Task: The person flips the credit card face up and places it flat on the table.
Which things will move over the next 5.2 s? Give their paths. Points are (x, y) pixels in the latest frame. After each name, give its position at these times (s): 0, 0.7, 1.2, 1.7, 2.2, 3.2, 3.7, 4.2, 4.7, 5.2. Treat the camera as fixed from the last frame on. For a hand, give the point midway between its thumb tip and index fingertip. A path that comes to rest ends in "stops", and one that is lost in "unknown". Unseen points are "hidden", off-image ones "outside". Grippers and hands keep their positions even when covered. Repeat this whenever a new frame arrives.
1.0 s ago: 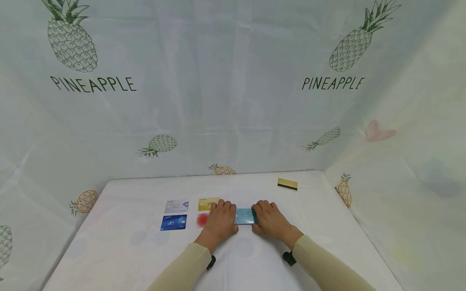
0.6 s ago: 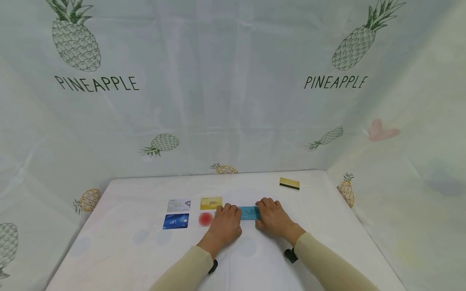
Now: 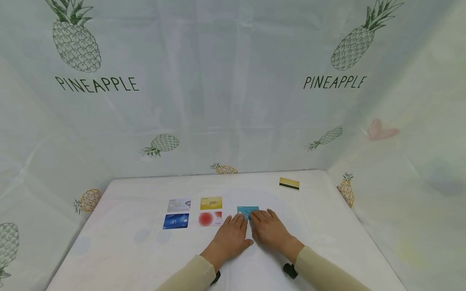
teal VIP card: (248, 213) (247, 203) stops
gold card with black stripe on back: (289, 184) (289, 184) (289, 184) (289, 184) (288, 184) (282, 199) (273, 213) (261, 223) (243, 229) (232, 233)
left hand: (251, 234) (251, 227) (251, 226) (251, 226) (250, 227) (250, 227) (250, 226) (249, 238) (246, 254) (233, 260)
right hand: (253, 225) (250, 216) (250, 214) (253, 212) (280, 197) (284, 212) (277, 230) (266, 241) (248, 248) (238, 252)

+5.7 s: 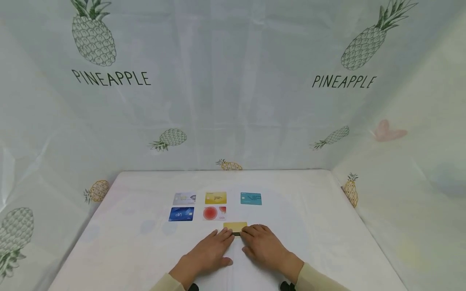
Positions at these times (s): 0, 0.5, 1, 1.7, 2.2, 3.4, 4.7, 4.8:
left hand: (235, 255) (233, 239) (231, 235) (231, 236) (231, 236) (236, 228) (241, 229) (241, 229)
right hand: (243, 244) (248, 237) (244, 235) (244, 235) (245, 234) (242, 231) stops

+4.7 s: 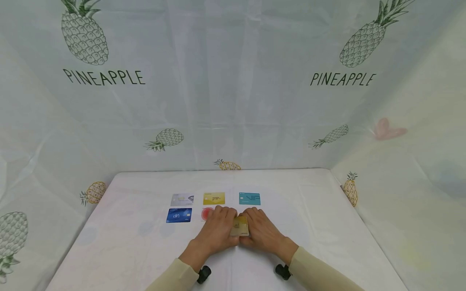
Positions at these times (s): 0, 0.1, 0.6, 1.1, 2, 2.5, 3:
gold card with black stripe on back: (238, 226) (239, 225) (237, 226) (238, 227) (247, 221) (247, 220) (249, 215)
left hand: (239, 230) (239, 230) (233, 231) (234, 231) (243, 236) (249, 241) (251, 237)
right hand: (239, 233) (239, 232) (243, 230) (246, 231) (258, 225) stops

